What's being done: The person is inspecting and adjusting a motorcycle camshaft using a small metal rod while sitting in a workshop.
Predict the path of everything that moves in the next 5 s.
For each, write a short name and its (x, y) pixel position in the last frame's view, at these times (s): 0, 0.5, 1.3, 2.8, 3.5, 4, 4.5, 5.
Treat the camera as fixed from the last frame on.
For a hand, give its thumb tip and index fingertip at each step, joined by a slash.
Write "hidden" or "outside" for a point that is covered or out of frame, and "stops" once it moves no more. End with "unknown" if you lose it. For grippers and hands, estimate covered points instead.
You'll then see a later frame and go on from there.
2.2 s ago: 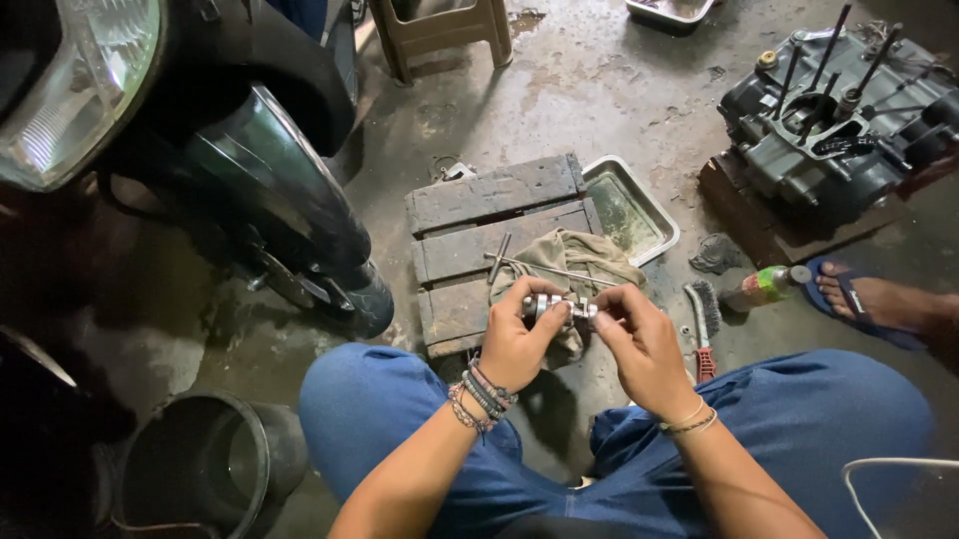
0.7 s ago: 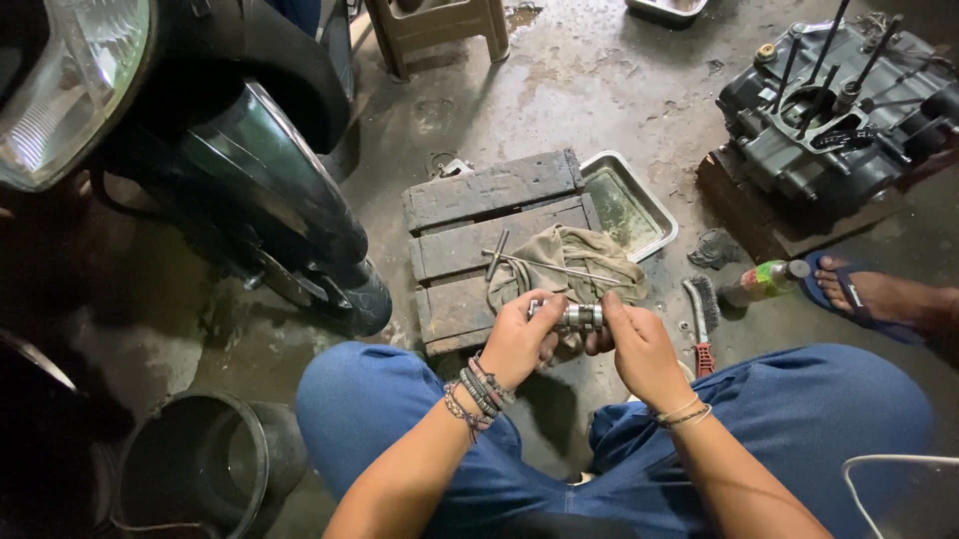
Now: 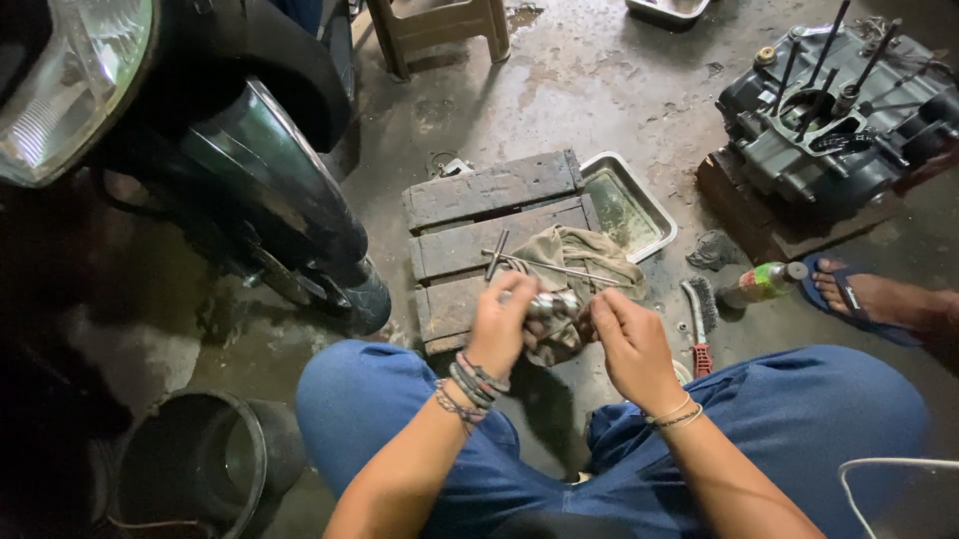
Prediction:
steel camshaft with bearings: (551, 304) (490, 272) (512, 282) (547, 295) stops
thin metal T-handle rod tool: (548, 266) (552, 273) (551, 292) (633, 379) (627, 380) (622, 380) (626, 378) (617, 385)
left hand: (533, 275)/(540, 293) (462, 249)/(484, 260) (487, 255)/(508, 270) (531, 279)/(540, 284) stops
right hand: (596, 298)/(590, 327) (571, 293)/(563, 279) (564, 307)/(572, 308) (571, 307)/(560, 307) (573, 314)/(558, 311) (570, 312)/(554, 312) (568, 314)/(553, 311) (563, 319)/(548, 319)

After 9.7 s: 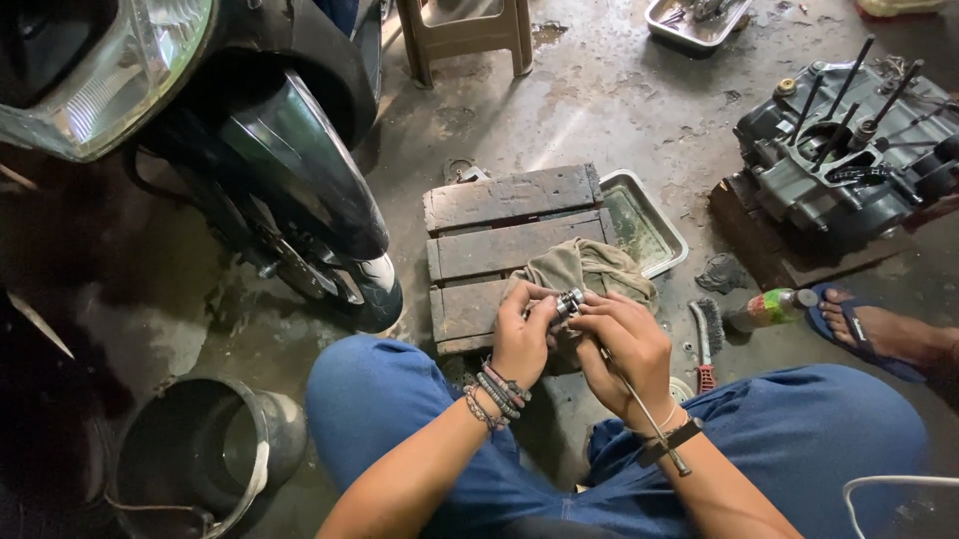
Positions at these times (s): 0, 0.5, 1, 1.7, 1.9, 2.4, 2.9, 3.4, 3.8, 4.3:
thin metal T-handle rod tool: (632, 394) (638, 391) (636, 387) (634, 391) (630, 392) (640, 392) (640, 388) stops

